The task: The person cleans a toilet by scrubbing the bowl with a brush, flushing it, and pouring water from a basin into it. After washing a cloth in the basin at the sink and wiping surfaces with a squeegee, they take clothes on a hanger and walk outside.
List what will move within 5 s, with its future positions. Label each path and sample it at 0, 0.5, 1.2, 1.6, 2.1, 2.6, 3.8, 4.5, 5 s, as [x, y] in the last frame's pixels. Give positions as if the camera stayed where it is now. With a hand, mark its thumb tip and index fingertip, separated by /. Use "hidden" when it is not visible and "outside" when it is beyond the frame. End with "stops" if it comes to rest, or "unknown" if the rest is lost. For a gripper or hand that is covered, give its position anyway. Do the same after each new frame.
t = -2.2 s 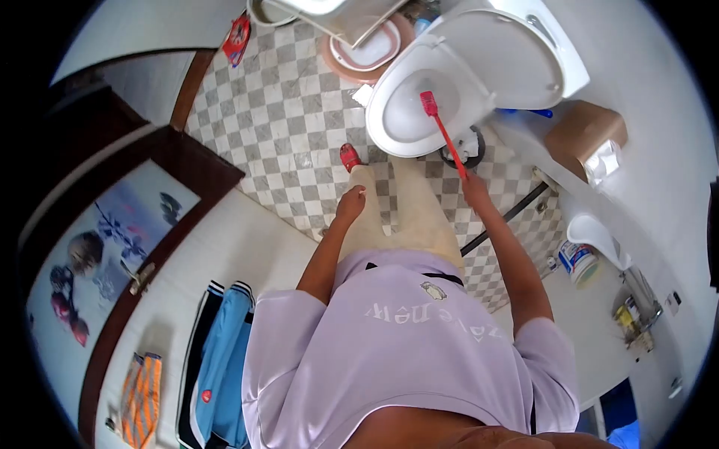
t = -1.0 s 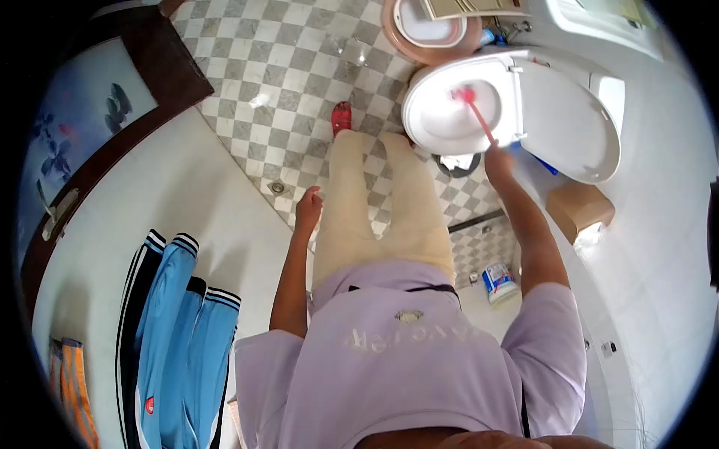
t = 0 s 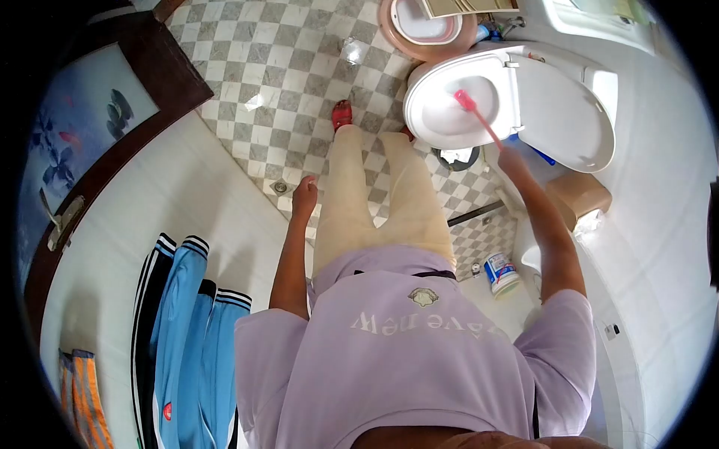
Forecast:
red toilet brush: [484, 122] [455, 142] [477, 151] [471, 154] [509, 220] [519, 165] [554, 161] hidden hidden
left hand: [312, 184]/[313, 179] [324, 179]/[326, 173] [332, 175]/[333, 168] [346, 170]/[345, 163] [382, 163]/[381, 156] [404, 176]/[403, 169] [413, 166]/[412, 159] [261, 64]/[265, 60] outside
right hand: [501, 157]/[502, 156] [465, 163]/[459, 165] [477, 186]/[474, 191] [478, 199]/[474, 200] [502, 264]/[497, 259] [530, 173]/[527, 168] [608, 136]/[605, 134] [501, 96]/[512, 81] unknown

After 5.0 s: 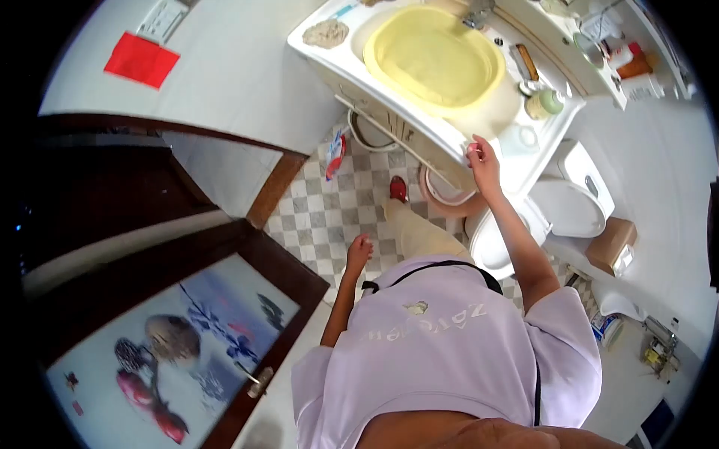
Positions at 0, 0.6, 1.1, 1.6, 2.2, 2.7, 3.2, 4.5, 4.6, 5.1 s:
yellow plastic basin: [434, 58] [435, 63] [441, 74] [431, 81] [413, 145] [413, 265] [445, 297] [531, 287] [530, 288] [584, 263]
left hand: [368, 243]/[368, 236] [371, 56]/[359, 42] [383, 41]/[384, 39] [375, 32]/[379, 31] [363, 77]/[369, 72] [396, 200]/[406, 195] [454, 237]/[459, 234] [536, 244]/[535, 238] [535, 245]/[534, 239] [589, 216]/[587, 213]
right hand: [472, 150]/[474, 140] [480, 81]/[490, 85] [481, 71]/[491, 71] [472, 79]/[485, 81] [444, 211]/[467, 204] [411, 337]/[428, 335] [441, 358]/[451, 356] [548, 334]/[551, 329] [547, 335]/[551, 330] [605, 316]/[605, 311]

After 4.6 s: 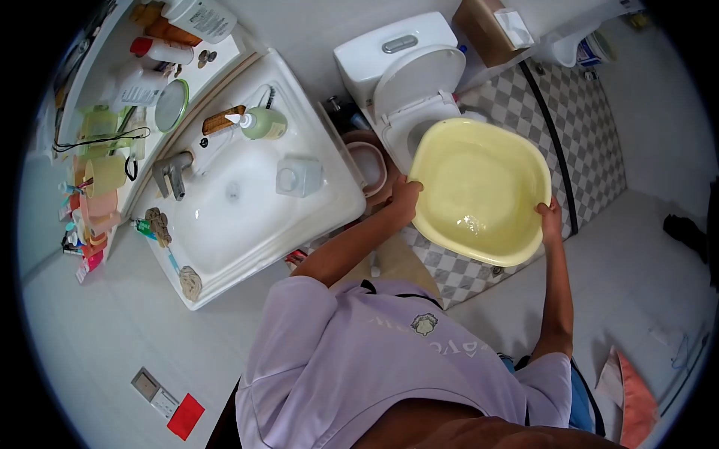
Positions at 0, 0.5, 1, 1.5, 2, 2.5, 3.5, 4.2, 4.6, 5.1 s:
yellow plastic basin: [480, 191] [482, 116] [481, 150] [467, 235] [456, 247] [447, 229] [486, 181] [468, 187] [474, 229] [468, 266]
left hand: [423, 185]/[419, 176] [407, 111]/[405, 105] [417, 145]/[413, 138] [426, 220]/[422, 214] [421, 224]/[416, 218] [403, 220]/[398, 217] [342, 230]/[341, 229] [320, 253]/[320, 249] [302, 268]/[302, 265] [316, 286]/[316, 282]
right hand: [540, 207]/[539, 194] [562, 135]/[557, 124] [546, 182]/[546, 166] [510, 253]/[511, 244] [491, 268]/[493, 263] [492, 234]/[493, 228] [517, 185]/[528, 183] [469, 173]/[472, 172] [490, 234]/[495, 233] [501, 304]/[501, 300]

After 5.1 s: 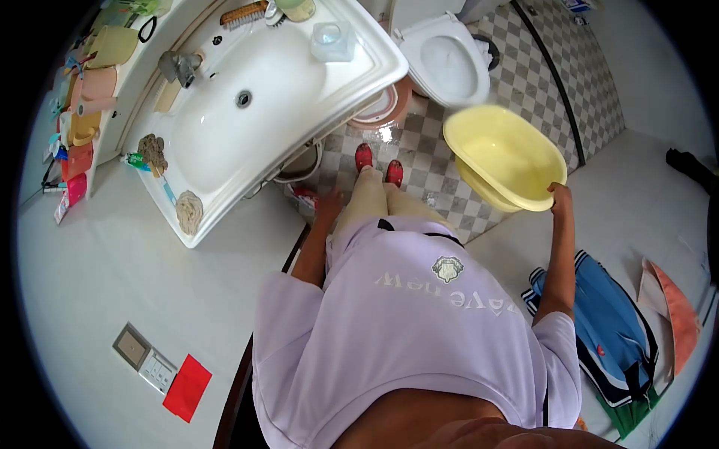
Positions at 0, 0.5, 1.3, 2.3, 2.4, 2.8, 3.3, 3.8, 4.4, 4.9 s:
yellow plastic basin: [504, 158] [389, 175] [215, 116] [229, 105] stops
left hand: [341, 196]/[339, 192] [347, 204]/[346, 195] [272, 224]/[272, 220] [173, 133]/[182, 124] [189, 114]/[199, 107] [219, 80]/[227, 75] [204, 78]/[208, 75] [216, 74]/[227, 74] [247, 125]/[246, 118] [273, 121]/[274, 114]
right hand: [550, 185]/[547, 184] [482, 150]/[467, 129] [250, 69]/[268, 58] [204, 72]/[206, 79] [205, 71]/[205, 78] [164, 135]/[167, 145] [223, 77]/[224, 84] [204, 95]/[209, 101] [238, 112]/[242, 110] [417, 165]/[423, 167]

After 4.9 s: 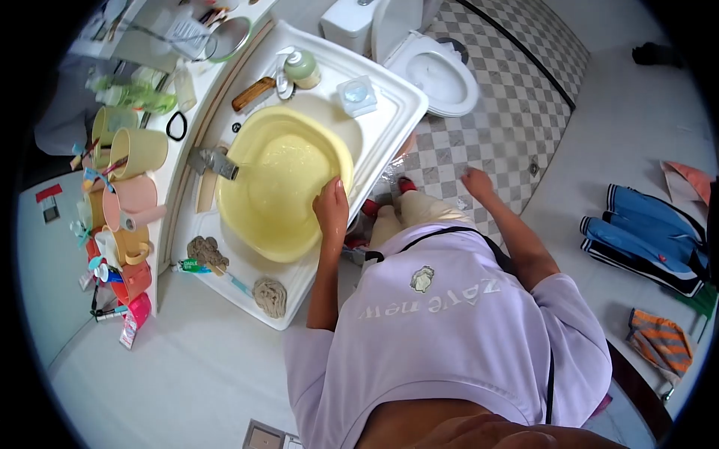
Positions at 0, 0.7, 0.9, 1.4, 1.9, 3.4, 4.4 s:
red toilet brush: hidden hidden [411, 40] [411, 40] [411, 40] [491, 23] [449, 60]
left hand: [341, 185]/[336, 178] [454, 127]/[434, 102] [456, 118]/[432, 95] [453, 91]/[424, 80] [427, 83]/[406, 87] [427, 79]/[410, 86] [539, 171]/[532, 173]
right hand: [464, 178]/[469, 177] [542, 191]/[541, 194] [545, 163]/[543, 167] [543, 101]/[543, 103] [436, 13]/[437, 15] [529, 22]/[523, 20] [473, 54]/[478, 53]

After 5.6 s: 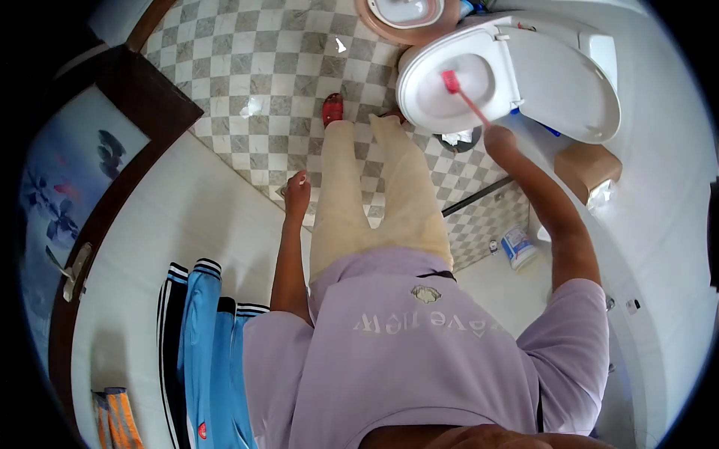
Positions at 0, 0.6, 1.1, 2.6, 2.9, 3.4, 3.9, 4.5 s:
red toilet brush: [471, 106] [471, 92] [470, 106] [486, 136] [487, 117] [487, 117] hidden hidden
left hand: [307, 181]/[304, 171] [296, 186]/[294, 177] [300, 179]/[300, 172] [399, 144]/[400, 134] [424, 151]/[425, 140] [393, 117]/[397, 106] [212, 58]/[217, 47] unknown
right hand: [490, 139]/[491, 137] [479, 125]/[481, 123] [479, 143]/[481, 144] [530, 157]/[527, 152] [564, 145]/[559, 138] [530, 153]/[527, 149] [528, 19]/[524, 10] unknown

